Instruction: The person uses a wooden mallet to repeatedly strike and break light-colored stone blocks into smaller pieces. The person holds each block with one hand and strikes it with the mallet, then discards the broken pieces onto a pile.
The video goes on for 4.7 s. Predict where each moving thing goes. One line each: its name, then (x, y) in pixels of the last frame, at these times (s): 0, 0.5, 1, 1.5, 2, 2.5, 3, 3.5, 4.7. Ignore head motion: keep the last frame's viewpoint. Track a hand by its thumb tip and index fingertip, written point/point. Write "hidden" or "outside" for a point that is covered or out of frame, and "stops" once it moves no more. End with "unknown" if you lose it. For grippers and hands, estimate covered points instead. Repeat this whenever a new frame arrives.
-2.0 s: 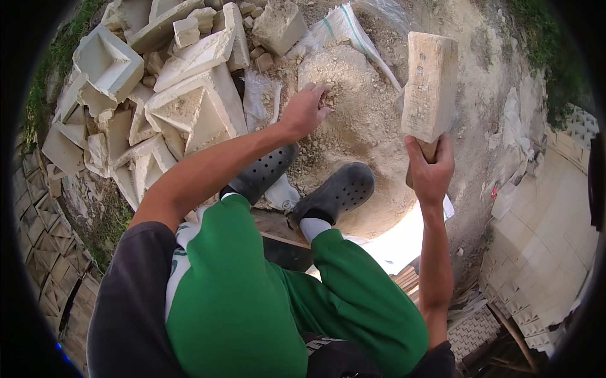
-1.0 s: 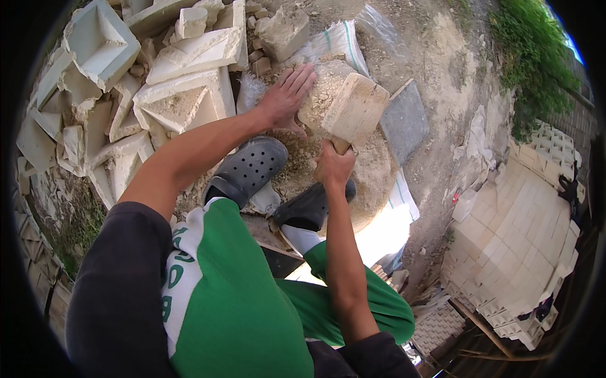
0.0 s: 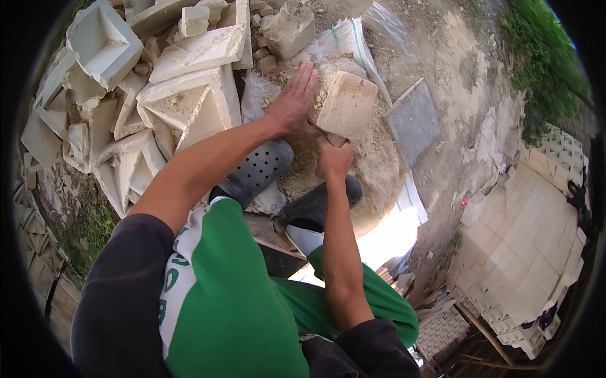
wooden mallet: (346, 108) (340, 104) (346, 111) (329, 104) (356, 112) (363, 123) (329, 102) (358, 115) (339, 113)
left hand: (320, 135)/(315, 71) (309, 133)/(311, 71) (301, 134)/(299, 72) (264, 69)/(284, 72) (299, 107)/(297, 92) (324, 103)/(330, 94) (290, 87)/(294, 76) (295, 112)/(288, 106) (289, 104)/(281, 103)
right hand: (326, 139)/(331, 143) (317, 136)/(328, 141) (316, 133)/(325, 136) (309, 137)/(320, 144) (329, 141)/(330, 148) (333, 148)/(331, 155) (305, 133)/(317, 141) (324, 137)/(328, 143) (313, 136)/(322, 141)

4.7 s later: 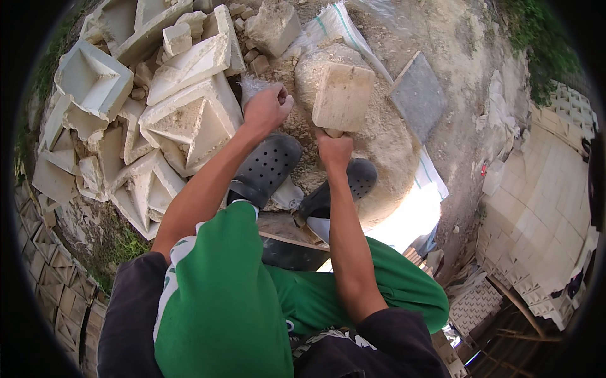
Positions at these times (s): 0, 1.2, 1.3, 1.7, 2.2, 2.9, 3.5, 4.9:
wooden mallet: (342, 99) (345, 130) (345, 137) (334, 127) (369, 127) (337, 109) (333, 108) (369, 97)
left hand: (290, 100)/(282, 100) (288, 93)/(281, 93) (290, 93)/(283, 94) (290, 93)/(282, 93) (296, 95)/(289, 97) (294, 92)/(286, 94) (290, 90)/(282, 92) (293, 74)/(294, 61)
right hand: (320, 127)/(330, 130) (317, 154)/(324, 160) (315, 156)/(321, 160) (313, 160)/(321, 163) (327, 142)/(335, 144) (322, 140)/(331, 145) (316, 139)/(330, 139) (358, 133)/(364, 132)

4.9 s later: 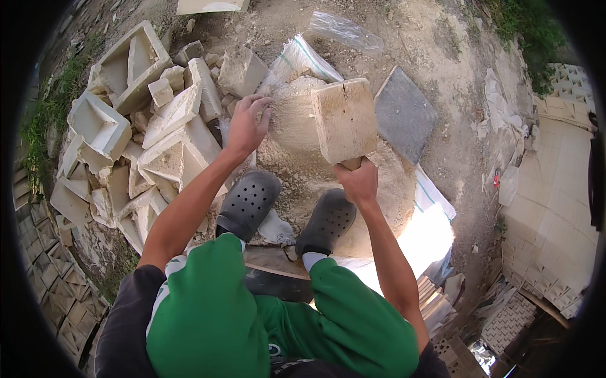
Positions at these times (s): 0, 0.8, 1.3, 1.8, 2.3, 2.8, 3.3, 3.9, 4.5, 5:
wooden mallet: (345, 123) (351, 126) (402, 187) (392, 183) (388, 182) (389, 183) (347, 127) (306, 121) (371, 146) (369, 160)
left hand: (268, 111)/(267, 100) (282, 89)/(280, 60) (343, 146)/(345, 126) (338, 138)/(340, 121) (354, 132)/(355, 126) (347, 127)/(344, 121) (275, 115)/(278, 105) (263, 164)/(257, 158) (276, 188)/(276, 186) (276, 181)/(276, 175)
right hand: (336, 162)/(346, 159) (351, 172)/(354, 172) (384, 213)/(383, 215) (375, 212)/(375, 210) (373, 210)/(375, 207) (374, 210)/(375, 212) (344, 171)/(351, 167) (320, 164)/(330, 158) (356, 182)/(359, 187) (357, 192)/(364, 197)

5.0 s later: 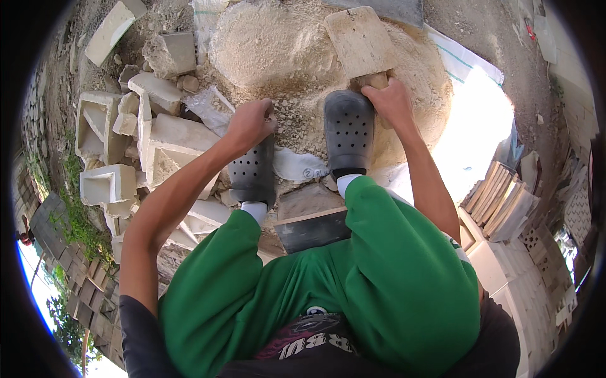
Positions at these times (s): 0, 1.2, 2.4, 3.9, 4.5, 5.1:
wooden mallet: (361, 46) (359, 47) (271, 42) (266, 41) (265, 42) (286, 30)
left hand: (272, 120)/(269, 114) (278, 122)/(280, 116) (223, 51)/(221, 49) (224, 73)/(221, 73) (251, 106)/(241, 94) (248, 111)/(246, 99)
right hand: (366, 88)/(380, 90) (365, 88)/(377, 91) (286, 86)/(300, 77) (284, 83)/(302, 77) (285, 83)/(302, 72) (302, 73)/(316, 74)

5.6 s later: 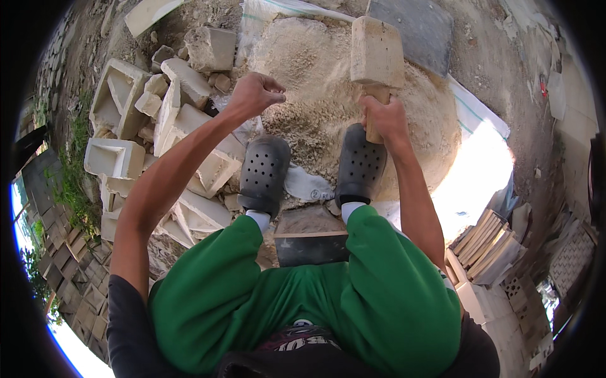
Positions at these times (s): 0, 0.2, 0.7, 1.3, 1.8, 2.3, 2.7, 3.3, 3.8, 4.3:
wooden mallet: (377, 59) (374, 57) (303, 43) (305, 65) (300, 68) (289, 73) (303, 60) (332, 29) (312, 53) (319, 67)
left hand: (283, 100)/(280, 92) (293, 64)/(288, 52) (251, 59)/(251, 64) (241, 110)/(243, 105) (249, 113)/(248, 107) (247, 113)/(247, 108) (252, 99)/(248, 94) (266, 64)/(262, 64) (239, 113)/(238, 109) (239, 104)/(236, 97)
right hand: (363, 99)/(366, 106) (360, 99)/(365, 107) (309, 93)/(325, 83) (310, 109)/(326, 106) (310, 112)/(328, 106) (305, 119)/(321, 111) (314, 108)/(328, 111) (320, 88)/(334, 86) (309, 104)/(325, 100) (313, 110)/(327, 106)

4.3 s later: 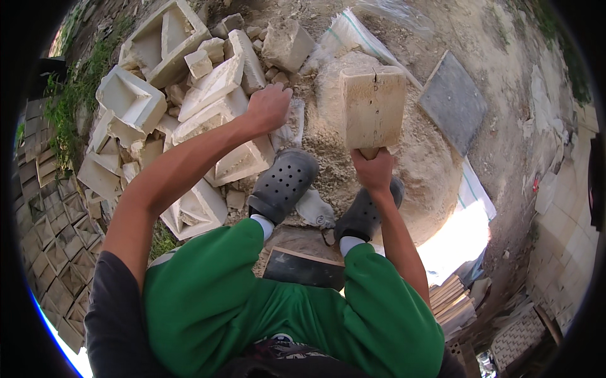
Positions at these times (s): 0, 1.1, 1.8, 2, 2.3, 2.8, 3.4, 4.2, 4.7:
wooden mallet: (373, 111) (374, 106) (308, 129) (257, 138) (198, 115) (214, 105) (215, 113) (212, 110) (268, 70)
flat broken stone block fragment: (124, 132) (124, 132) (124, 132) (124, 132) (124, 132) (124, 132) (133, 128) (106, 144) (121, 147)
left hand: (284, 108)/(284, 101) (315, 115)/(318, 110) (267, 144)/(267, 144) (229, 154)/(232, 156) (218, 152)/(222, 153) (139, 134)/(139, 141) (141, 127)/(136, 135) (103, 148)/(104, 149) (107, 165)/(114, 150)
right hand: (354, 146)/(364, 146) (357, 146)/(364, 153) (338, 185)/(351, 168) (302, 193)/(315, 163) (245, 164)/(244, 122) (239, 148)/(250, 127) (238, 154)/(248, 129) (240, 153)/(249, 127) (298, 126)/(318, 112)

